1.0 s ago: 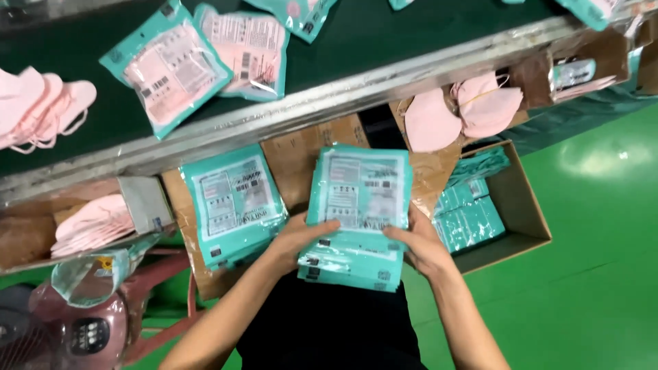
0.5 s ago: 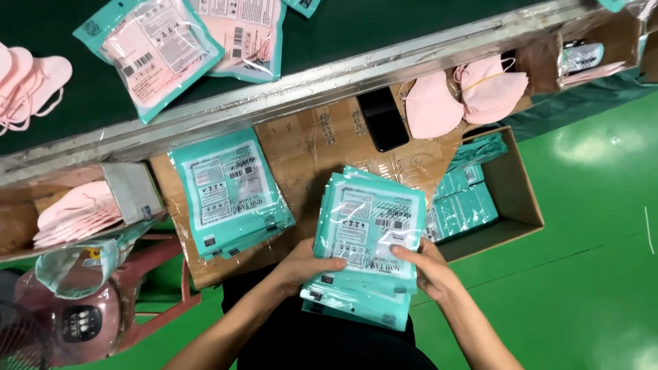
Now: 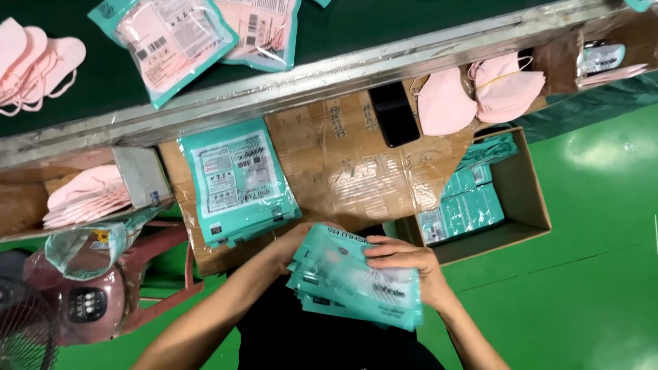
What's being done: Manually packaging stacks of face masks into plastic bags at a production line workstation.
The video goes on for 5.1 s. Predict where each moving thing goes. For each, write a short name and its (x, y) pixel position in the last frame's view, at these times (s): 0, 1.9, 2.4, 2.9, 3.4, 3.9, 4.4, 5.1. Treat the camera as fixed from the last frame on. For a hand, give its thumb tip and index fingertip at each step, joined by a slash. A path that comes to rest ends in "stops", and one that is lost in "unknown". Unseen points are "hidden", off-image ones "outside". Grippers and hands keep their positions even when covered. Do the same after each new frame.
stack of teal plastic mask bags: (355, 277) (185, 329) (183, 319) (182, 309) (211, 298) (223, 286) (265, 263) (278, 263)
yellow rubber band: hidden hidden hidden hidden (306, 146) (337, 151) stops
left hand: (335, 247)/(343, 236) (193, 347)/(179, 333) unknown
right hand: (384, 272)/(381, 248) (138, 243)/(140, 240) (104, 252)/(104, 248) (75, 234)/(64, 225) (279, 164)/(280, 164) (249, 289)/(238, 247) (318, 239)/(306, 237) (341, 157)/(344, 151)

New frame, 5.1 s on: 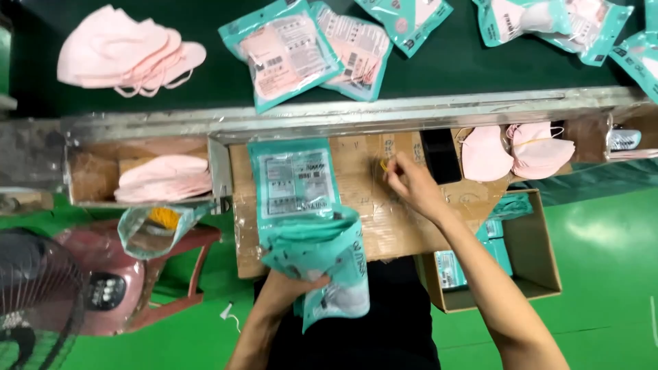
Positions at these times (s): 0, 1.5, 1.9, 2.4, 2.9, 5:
stack of teal plastic mask bags: (319, 259) (422, 241) (471, 201) (533, 302) (492, 311) hidden
yellow rubber band: (386, 164) (500, 193) (516, 234) (539, 294) hidden hidden
left hand: (327, 279)/(321, 244) (413, 248)/(421, 233) (458, 211)/(450, 183) (532, 297)/(518, 274) outside unknown
right hand: (390, 172)/(393, 168) (572, 180)/(499, 169) (519, 264)/(491, 211) (538, 308)/(524, 276) (506, 327)/(487, 318) (175, 296)/(174, 283)

